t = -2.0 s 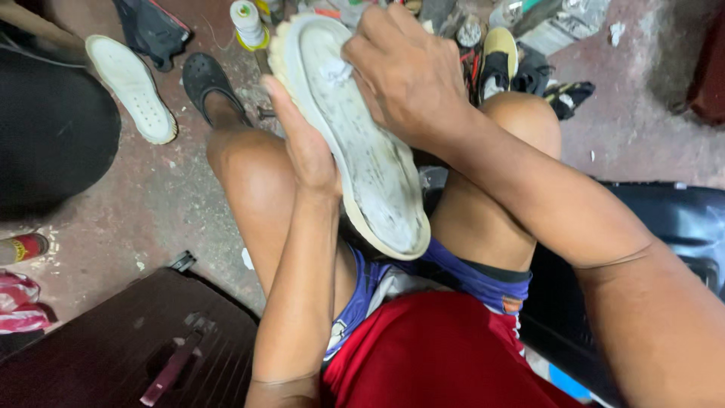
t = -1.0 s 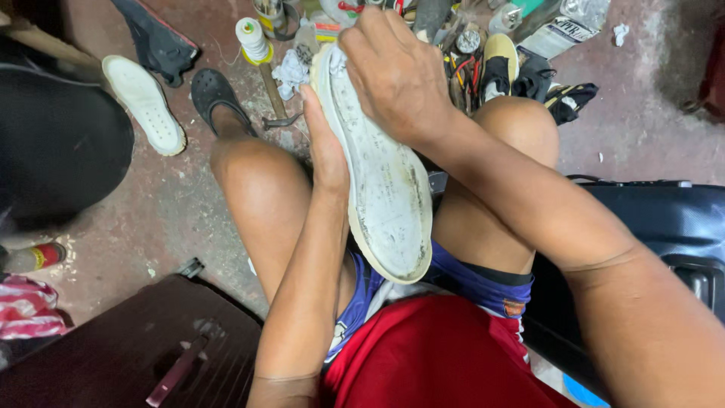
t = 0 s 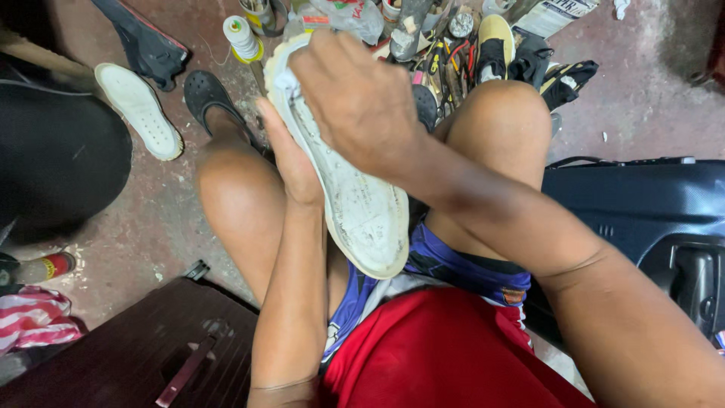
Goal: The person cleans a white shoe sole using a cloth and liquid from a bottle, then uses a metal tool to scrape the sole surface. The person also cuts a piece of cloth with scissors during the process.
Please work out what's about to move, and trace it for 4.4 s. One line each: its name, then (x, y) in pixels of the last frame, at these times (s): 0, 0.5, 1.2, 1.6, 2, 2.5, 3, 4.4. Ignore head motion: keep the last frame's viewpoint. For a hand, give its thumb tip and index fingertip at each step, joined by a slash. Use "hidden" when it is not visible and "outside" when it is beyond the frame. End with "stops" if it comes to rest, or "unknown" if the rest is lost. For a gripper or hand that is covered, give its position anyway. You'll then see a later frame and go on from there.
white shoe sole with dirty inner surface: (344, 170) (325, 169) (325, 133) (318, 144) (316, 149) (286, 133) (286, 145) (286, 148)
small white cloth wad: (288, 82) (283, 132) (356, 155) (326, 131) (306, 99) (344, 184) (324, 202) (305, 224)
left hand: (255, 108)/(303, 71) (238, 106)/(302, 71) (238, 92)/(290, 50) (241, 98)/(290, 55) (231, 100)/(282, 55) (198, 110)/(255, 66) (188, 115)/(257, 65) (183, 117)/(262, 62)
right hand: (305, 88)/(296, 70) (302, 136)/(298, 118) (367, 158)/(366, 148) (340, 124)/(333, 104) (324, 102)/(318, 90) (350, 179)/(352, 171) (331, 203)/(324, 189) (314, 221)/(305, 208)

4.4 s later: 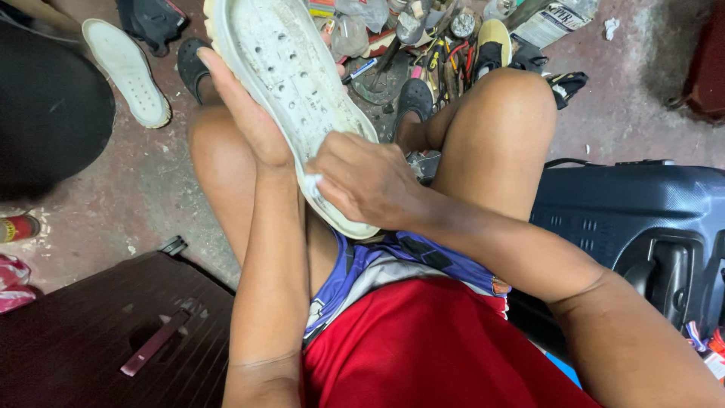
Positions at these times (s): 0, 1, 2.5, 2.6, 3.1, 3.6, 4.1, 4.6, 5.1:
white shoe sole with dirty inner surface: (298, 108) (300, 103) (360, 145) (354, 148) (357, 143) (352, 86) stops
small white cloth wad: (313, 184) hidden (421, 186) stops
metal scissor half with pivot bolt: hidden hidden hidden hidden (448, 126) (457, 122) (531, 20) (392, 57) (367, 93)
metal scissor half with loop handle: hidden hidden hidden hidden (448, 127) (457, 123) (531, 24) (393, 64) (364, 96)
left hand: (195, 60)/(282, 13) (216, 62)/(264, 18) (314, 138)/(324, 146) (312, 141)/(323, 146) (322, 139)/(315, 145) (376, 100)/(381, 116) (486, 34)/(487, 18) (387, 77)/(380, 65) (357, 100)/(368, 111)

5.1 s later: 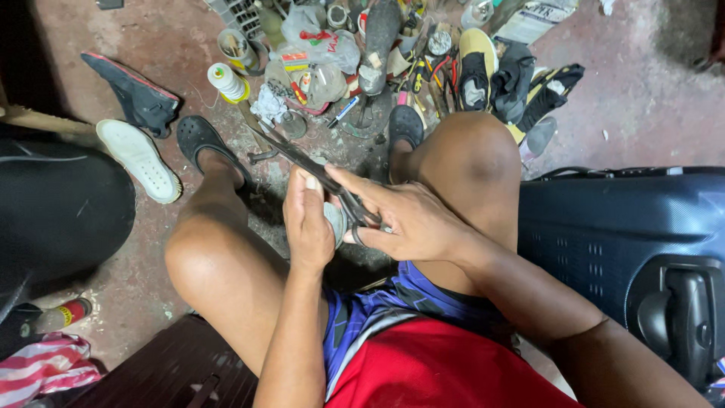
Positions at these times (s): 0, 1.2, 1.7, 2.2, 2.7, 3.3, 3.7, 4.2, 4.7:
metal scissor half with pivot bolt: (319, 172) (326, 165) (327, 160) (342, 164) (347, 158) (329, 176) (330, 174) (328, 178) (350, 131)
metal scissor half with loop handle: (317, 176) (326, 170) (326, 163) (342, 169) (347, 163) (329, 179) (329, 178) (325, 181) (340, 193)
left hand: (312, 179)/(328, 182) (319, 178)/(323, 176) (313, 173)/(320, 173) (332, 166)/(339, 173) (341, 168)/(338, 164) (308, 163)/(334, 165) (304, 158)/(326, 159) (306, 163)/(322, 163) (334, 163)/(342, 162)
right hand: (356, 238)/(334, 158) (348, 231)/(343, 157) (356, 223)/(342, 164) (360, 224)/(351, 153) (365, 222)/(359, 145) (354, 234)/(344, 154) (358, 217)/(346, 154) (358, 197)/(351, 153) (372, 184)/(363, 143)

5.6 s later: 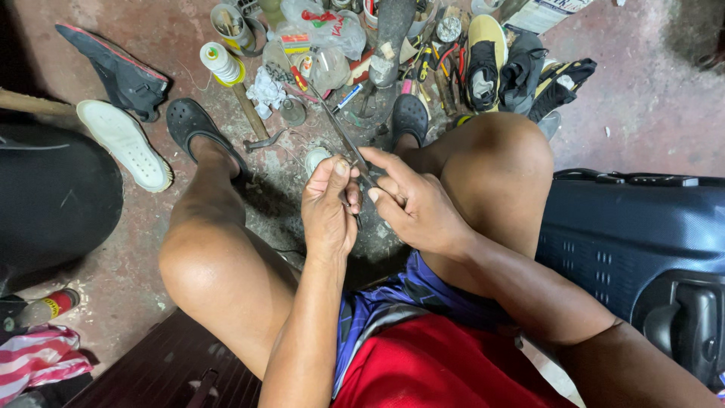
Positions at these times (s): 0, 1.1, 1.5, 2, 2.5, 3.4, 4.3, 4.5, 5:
left hand: (339, 164)/(347, 161) (346, 169)/(350, 153) (341, 167)/(349, 157) (339, 168)/(336, 153) (342, 170)/(321, 149) (342, 172)/(327, 151) (348, 175)/(332, 155) (328, 168)/(342, 161) (343, 174)/(349, 159)

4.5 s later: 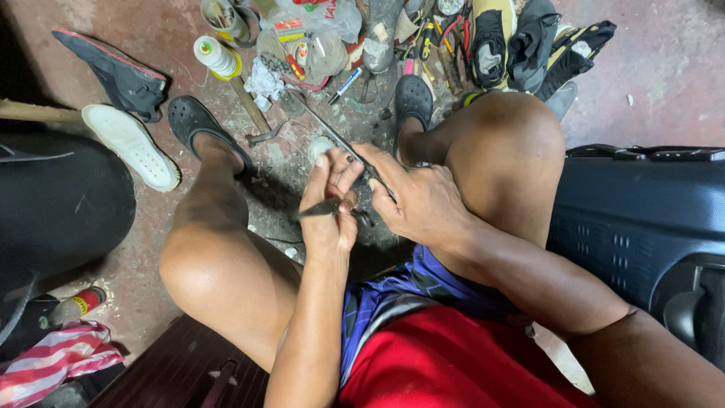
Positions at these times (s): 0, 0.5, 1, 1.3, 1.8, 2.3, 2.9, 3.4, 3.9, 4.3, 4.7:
white shoe sole with dirty inner surface: (319, 150) (319, 150) (319, 150) (319, 150) (319, 150) (319, 150) (319, 150) (319, 150) (319, 150) (326, 144) (351, 157)
metal scissor half with pivot bolt: (346, 146) (346, 145) (347, 146) (345, 147) (346, 147) (345, 148) (363, 123) (406, 104) (421, 118) (420, 114) (430, 123)
metal scissor half with loop handle: (330, 207) (334, 210) (338, 210) (339, 212) (340, 214) (327, 214) (272, 190) (254, 119) (271, 108) stops
left hand: (320, 164)/(334, 156) (335, 169)/(341, 154) (338, 165)/(349, 161) (343, 165)/(351, 158) (350, 168)/(352, 159) (331, 166)/(339, 160) (232, 169)/(270, 161) (255, 124)/(258, 122) (268, 130)/(266, 136) (329, 174)/(311, 171) (326, 166)/(317, 150)
right hand: (376, 188)/(360, 142) (376, 187)/(362, 142) (376, 189)/(360, 143) (373, 188)/(359, 143) (375, 190)/(361, 144) (375, 189)/(360, 145) (390, 170)/(379, 124) (426, 152)/(412, 113) (447, 149)/(432, 122) (449, 139)/(429, 131) (453, 145)/(426, 141)

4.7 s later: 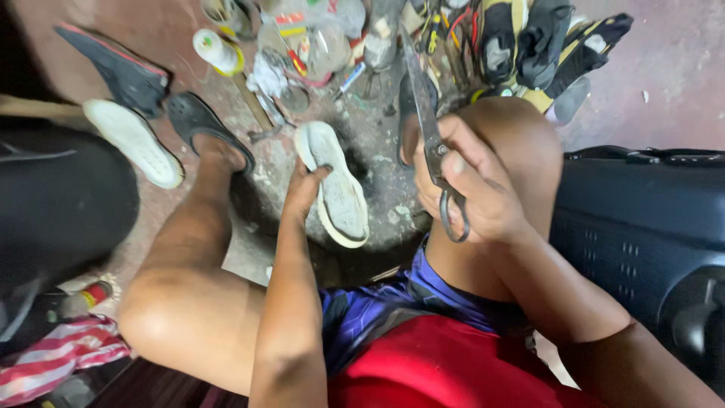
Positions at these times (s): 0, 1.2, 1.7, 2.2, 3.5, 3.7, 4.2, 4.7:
white shoe sole with dirty inner surface: (333, 185) outside outside outside outside outside outside outside
metal scissor half with pivot bolt: (431, 136) (279, 209) (267, 210) (266, 197) (251, 195) (248, 205) (245, 190) (251, 201)
left hand: (328, 169)/(319, 151) (155, 254)/(212, 161) (157, 238)/(204, 153) (159, 245)/(200, 156) (158, 254)/(188, 170) (162, 246)/(195, 164) (157, 247)/(186, 161) (161, 237)/(199, 159)
right hand: (455, 162)/(426, 155) (308, 236)/(314, 227) (302, 227)/(302, 217) (304, 227)/(305, 215) (295, 223)/(288, 206) (296, 222)/(291, 210) (286, 215)/(276, 191) (299, 225)/(286, 205)

